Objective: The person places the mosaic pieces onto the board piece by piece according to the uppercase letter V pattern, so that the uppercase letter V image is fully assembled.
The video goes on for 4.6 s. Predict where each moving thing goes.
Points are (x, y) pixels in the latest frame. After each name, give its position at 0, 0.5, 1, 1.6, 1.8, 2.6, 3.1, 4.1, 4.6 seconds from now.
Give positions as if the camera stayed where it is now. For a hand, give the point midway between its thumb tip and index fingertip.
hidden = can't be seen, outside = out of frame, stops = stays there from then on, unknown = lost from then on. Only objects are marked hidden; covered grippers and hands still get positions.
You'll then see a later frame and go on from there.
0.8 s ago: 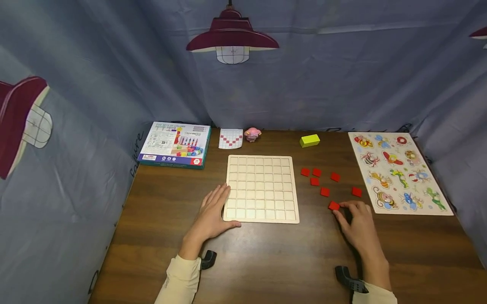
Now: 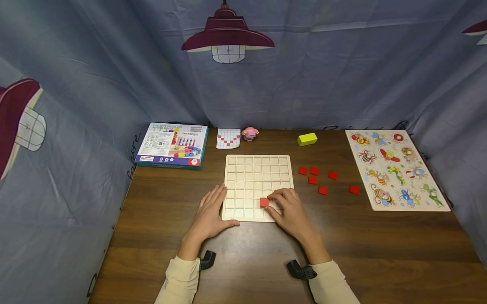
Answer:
red square mosaic tile: (323, 190) (323, 190) (323, 190) (323, 190) (323, 190) (314, 190) (285, 186) (250, 192) (249, 193)
right hand: (272, 205) (265, 205) (265, 205) (311, 193) (329, 192) (324, 193) (293, 189) (257, 194) (256, 193)

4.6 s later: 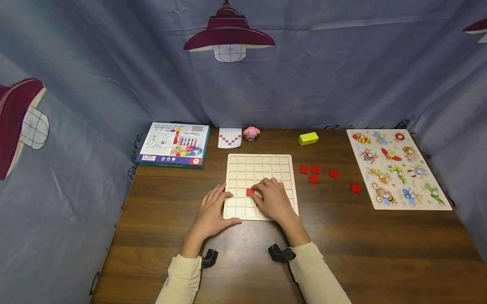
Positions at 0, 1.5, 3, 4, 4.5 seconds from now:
red square mosaic tile: (314, 179) (314, 181) (241, 184) stops
right hand: (257, 192) (323, 184) (248, 185) (258, 180) (341, 180)

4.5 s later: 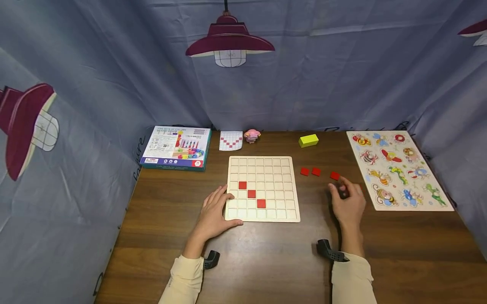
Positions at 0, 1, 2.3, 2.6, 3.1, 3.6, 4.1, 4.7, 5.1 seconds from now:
red square mosaic tile: (354, 190) (352, 191) (342, 190) (320, 184) (251, 178) (235, 176) stops
right hand: (341, 181) (361, 194) (350, 192) (328, 185) (258, 179) (241, 177) (240, 176) (321, 174) (343, 177)

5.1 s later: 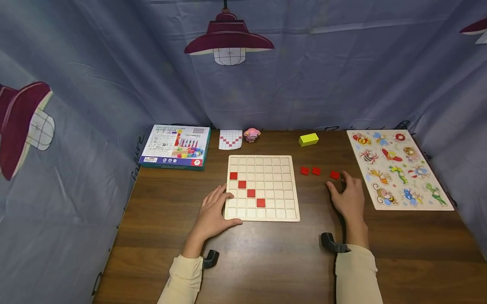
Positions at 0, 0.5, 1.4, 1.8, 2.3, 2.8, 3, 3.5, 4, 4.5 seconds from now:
red square mosaic tile: (335, 175) (332, 177) (330, 179) (314, 179) (280, 189) (270, 193) stops
right hand: (343, 177) (340, 178) (340, 181) (323, 181) (288, 191) (277, 194) (276, 194) (276, 194) (305, 177) (325, 172)

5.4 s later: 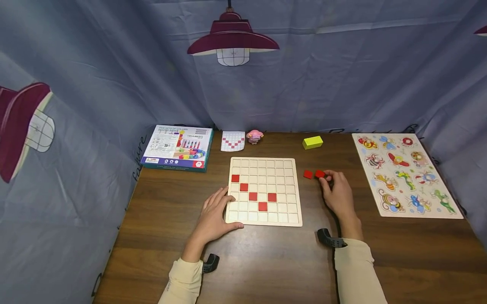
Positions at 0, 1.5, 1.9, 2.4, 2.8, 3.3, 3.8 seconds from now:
red square mosaic tile: (320, 174) (281, 188) stops
red square mosaic tile: (308, 174) (308, 174) (308, 174) (308, 174) (307, 175) (306, 177) (292, 177)
right hand: (329, 176) (288, 189) (288, 189) (307, 178) (315, 177) (315, 178) (301, 178)

